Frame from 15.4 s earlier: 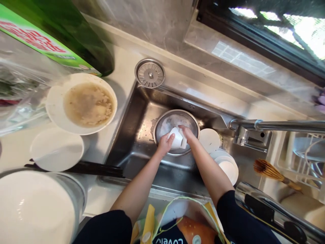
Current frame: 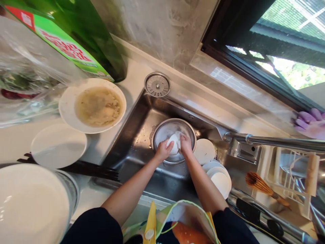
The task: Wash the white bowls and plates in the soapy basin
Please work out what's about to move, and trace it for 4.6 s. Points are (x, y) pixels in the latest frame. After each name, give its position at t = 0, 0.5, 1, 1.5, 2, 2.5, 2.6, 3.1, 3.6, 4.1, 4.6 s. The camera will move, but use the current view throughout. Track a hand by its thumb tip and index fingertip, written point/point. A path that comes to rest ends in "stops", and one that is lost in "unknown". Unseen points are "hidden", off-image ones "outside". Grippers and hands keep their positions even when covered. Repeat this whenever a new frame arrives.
white dishcloth: (179, 138) (180, 144) (179, 140) (178, 137) (170, 137) (176, 134) (175, 134) (182, 139) (179, 134) (176, 139) (175, 138)
left hand: (174, 142)/(174, 145) (174, 141)/(174, 145) (176, 143)/(177, 143) (171, 142)/(169, 142) (170, 142)/(171, 141) (172, 141)/(172, 143) (169, 139)/(171, 141) (165, 138)/(170, 137) (167, 137)/(167, 140) (164, 136)/(165, 138) unknown

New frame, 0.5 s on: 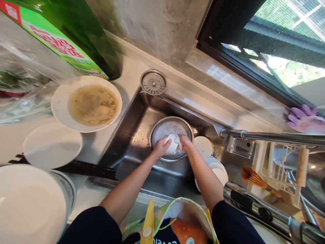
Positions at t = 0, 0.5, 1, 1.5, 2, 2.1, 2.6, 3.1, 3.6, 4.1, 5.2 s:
small white bowl: (171, 144) (174, 141) (166, 142) (166, 142) (167, 140) (166, 141) (168, 143) (169, 145) (165, 142) hidden (162, 138)
white dishcloth: (178, 142) (177, 139) (176, 136) (168, 135) (174, 132) (173, 133) (180, 137) (177, 132) (174, 137) (173, 137) (178, 139)
left hand: (172, 140)/(172, 144) (173, 141)/(175, 141) (169, 140)/(167, 140) (168, 140)/(168, 140) (170, 139)/(170, 141) (167, 137)/(169, 140) (163, 136)/(168, 136) (165, 135)/(165, 139) (161, 134)/(163, 137) unknown

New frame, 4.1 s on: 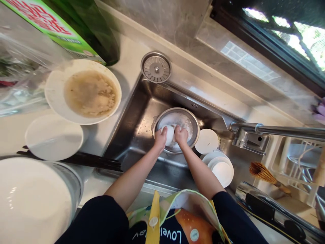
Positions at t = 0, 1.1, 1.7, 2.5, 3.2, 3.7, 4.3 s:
small white bowl: hidden (166, 130) (176, 138) (177, 137) (171, 137) (168, 132) (175, 136)
white dishcloth: (177, 129) (182, 131) (183, 137) (185, 144) (176, 127) (179, 128) hidden
right hand: (177, 125)/(175, 131) (183, 133)/(180, 127) unknown

